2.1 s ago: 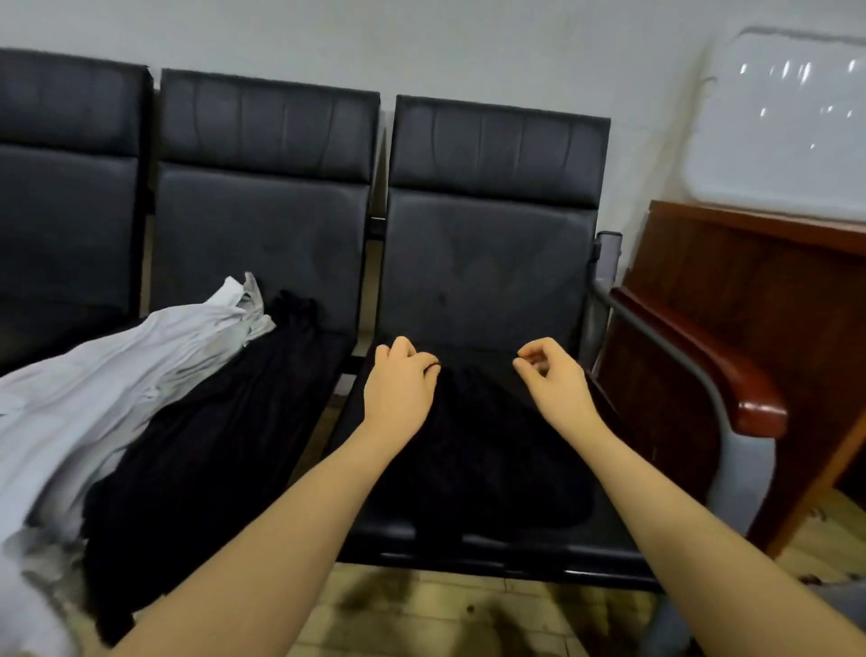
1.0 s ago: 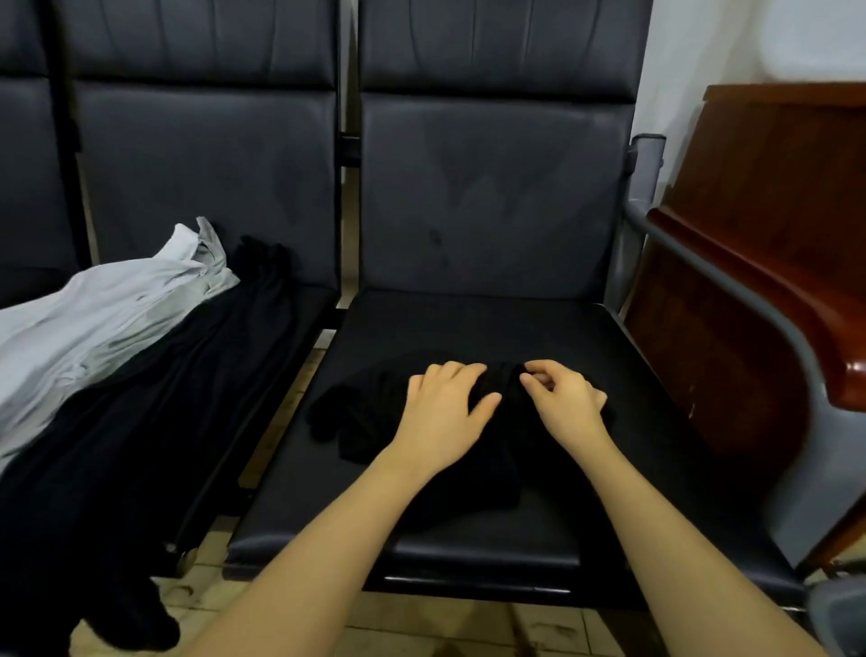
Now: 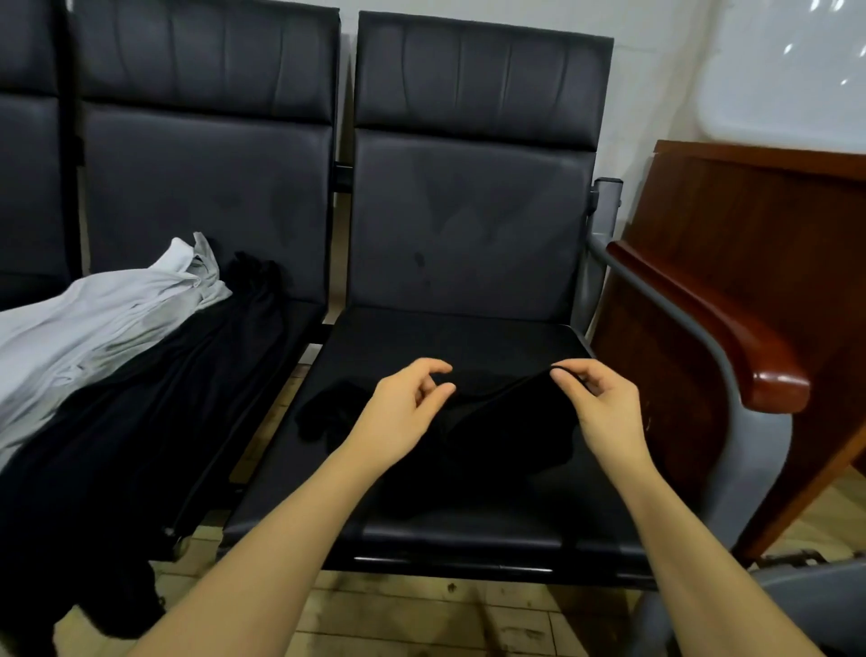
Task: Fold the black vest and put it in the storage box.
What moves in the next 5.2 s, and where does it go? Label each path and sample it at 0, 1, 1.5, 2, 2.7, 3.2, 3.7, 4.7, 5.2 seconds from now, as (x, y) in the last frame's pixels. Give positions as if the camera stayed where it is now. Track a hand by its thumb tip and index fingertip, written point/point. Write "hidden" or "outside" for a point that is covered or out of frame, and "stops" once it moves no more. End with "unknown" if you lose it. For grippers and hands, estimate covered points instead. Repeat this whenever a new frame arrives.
black vest: (460, 433) (471, 447) (450, 448) (423, 444) (420, 428) (443, 457) (431, 452) (456, 451) (489, 450)
left hand: (450, 383)/(452, 363) (543, 409)/(544, 388) (381, 403)/(371, 387) (340, 402)/(329, 379) (352, 376)/(353, 352) (419, 395)/(428, 357) (395, 390)/(402, 378) (380, 375)/(386, 360) (382, 282)/(392, 265)
right hand: (553, 370)/(552, 366) (600, 391)/(583, 375) (536, 410)/(526, 408) (455, 385)/(439, 391) (464, 360)/(466, 360) (467, 396)/(471, 368) (468, 396)/(468, 392) (536, 421)/(541, 419) (581, 343)/(585, 342)

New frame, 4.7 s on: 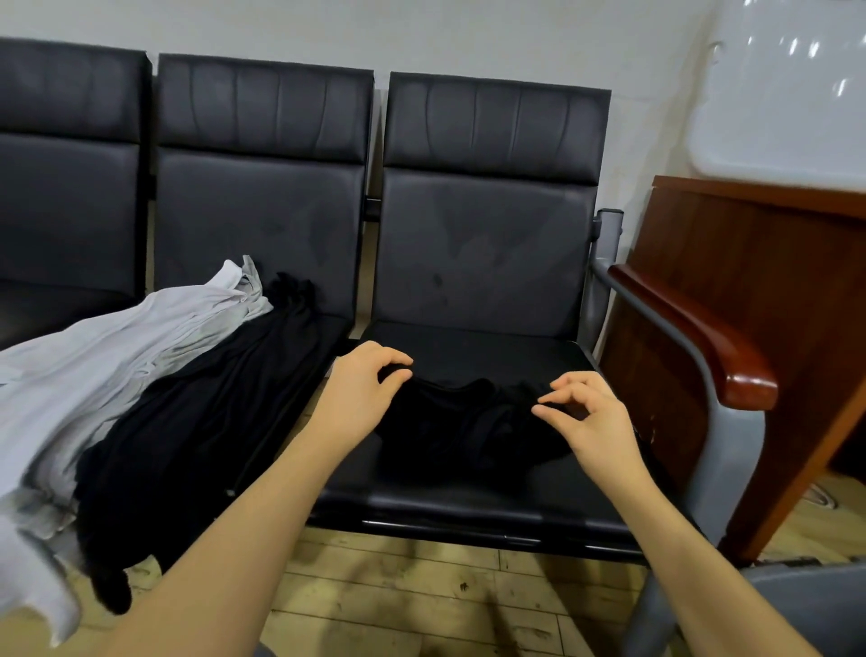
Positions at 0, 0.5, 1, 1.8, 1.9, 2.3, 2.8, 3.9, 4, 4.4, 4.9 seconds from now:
black vest: (467, 431) (492, 424) (502, 367) (511, 409) (511, 410) (499, 402) (510, 394) (541, 367) (533, 365) (491, 486) (478, 513)
left hand: (405, 367)/(411, 355) (410, 290)/(418, 277) (418, 134)/(425, 122) (387, 188)/(421, 174) (420, 211)/(422, 212) (375, 245)/(361, 246) (392, 239)/(384, 235) outside outside (370, 325)/(360, 323) (375, 407)/(368, 396)
right hand: (535, 409)/(538, 406) (570, 341)/(572, 340) (664, 157)/(664, 157) (688, 196)/(656, 210) (641, 229)/(635, 238) (640, 278)/(646, 283) (660, 252)/(657, 252) outside outside (629, 328)/(632, 326) (574, 409)/(575, 408)

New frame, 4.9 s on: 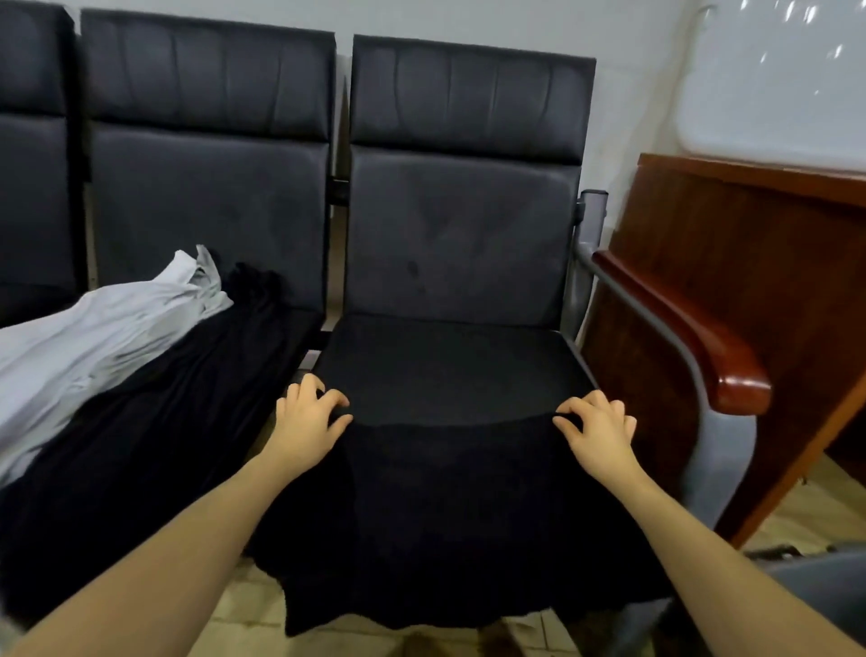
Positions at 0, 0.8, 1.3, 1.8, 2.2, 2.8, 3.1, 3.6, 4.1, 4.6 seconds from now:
black vest: (457, 522) (460, 524) (457, 440) (458, 429) (456, 458) (461, 472) (458, 458) (458, 458) (451, 460) (437, 456)
left hand: (344, 418)/(336, 405) (375, 400)/(375, 404) (388, 306)/(388, 307) (382, 291)/(374, 290) (358, 347)/(346, 350) (352, 451)/(335, 475) (408, 475)/(399, 438) (398, 422)/(391, 390) (330, 414)/(331, 382) (334, 366)/(339, 333)
right hand: (557, 413)/(558, 412) (539, 402)/(536, 401) (532, 312)/(530, 311) (546, 306)/(542, 302) (567, 363)/(560, 360) (564, 475)/(557, 464) (525, 479)/(528, 446) (491, 429)/(490, 410) (434, 433)/(427, 406) (392, 419)/(385, 410)

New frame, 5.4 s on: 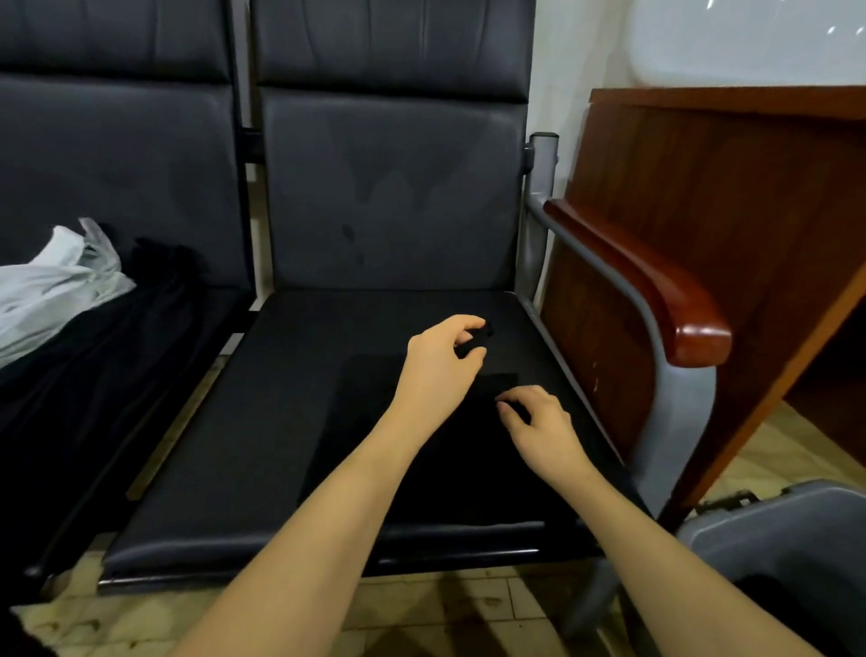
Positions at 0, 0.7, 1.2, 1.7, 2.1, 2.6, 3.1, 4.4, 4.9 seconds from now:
black vest: (453, 440) (455, 451) (454, 451) (437, 429) (427, 423) (433, 428) (431, 428) (417, 443) (528, 419)
left hand: (480, 345)/(483, 315) (411, 368)/(416, 349) (421, 386)/(432, 365) (404, 370)/(404, 347) (394, 425)/(392, 384) (417, 439)/(412, 391) (412, 448)/(404, 402) (371, 381)/(372, 346) (486, 341)/(489, 306)
right hand: (498, 402)/(489, 398) (497, 370)/(517, 361) (497, 364)/(504, 340) (461, 370)/(468, 357) (402, 399)/(415, 363) (461, 383)/(463, 363) (439, 417)/(438, 380) (481, 402)/(470, 377) (610, 374)/(603, 336)

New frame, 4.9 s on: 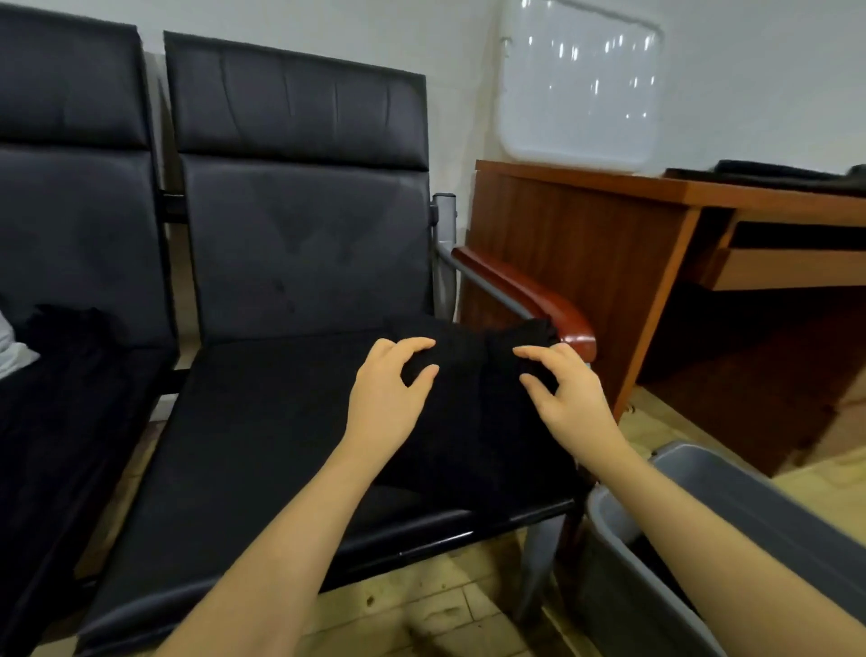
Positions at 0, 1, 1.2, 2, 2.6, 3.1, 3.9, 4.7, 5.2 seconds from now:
black vest: (474, 413) (715, 581) (699, 596) (740, 594) hidden hidden hidden hidden hidden
black vest: (61, 433) (61, 433) (61, 433) (61, 433) (61, 433) (61, 433) (61, 433) outside outside
left hand: (433, 361)/(432, 335) (683, 520)/(686, 506) (677, 538)/(678, 515) (678, 442)/(676, 417) (396, 394)/(394, 357) outside outside outside outside
right hand: (524, 374)/(515, 348) (757, 588)/(755, 560) (746, 612)/(752, 584) (727, 475)/(721, 457) (462, 398)/(455, 382) (53, 462)/(66, 451) (69, 422)/(67, 431) (20, 451)/(16, 455) (32, 351)/(33, 361)

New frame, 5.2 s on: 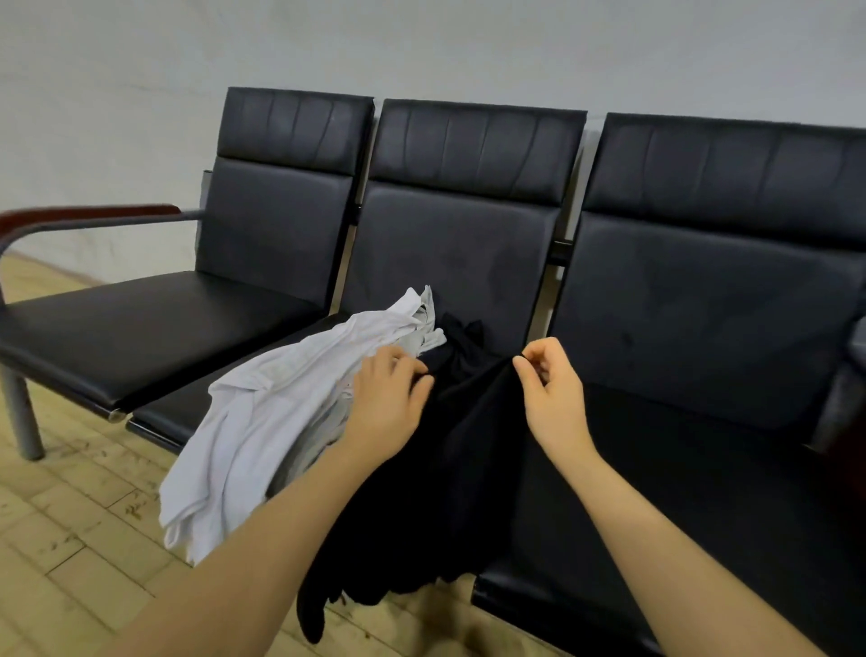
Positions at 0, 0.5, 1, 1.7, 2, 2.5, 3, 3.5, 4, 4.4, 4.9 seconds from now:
black vest: (440, 461) (478, 469) (651, 410) (776, 548) (725, 586) (692, 556) (691, 554) (717, 553) (722, 559) (701, 563) (704, 558)
left hand: (424, 374)/(420, 370) (489, 426)/(482, 434) (661, 299)/(659, 294) (721, 390)/(705, 383) (714, 503)/(696, 467) (663, 505)/(658, 476) (682, 481)/(680, 451) (696, 440)/(707, 427) (683, 435)/(691, 426) (679, 455)/(682, 445) (654, 431)/(654, 424)
right hand: (518, 359)/(519, 366) (585, 378)/(585, 386) (818, 316)/(817, 328) outside (797, 540)/(782, 528) (771, 539)/(758, 520) (730, 488)/(716, 475) (691, 471)/(704, 456) (741, 460)/(743, 463) (693, 495)/(717, 486) (724, 501)/(723, 498)

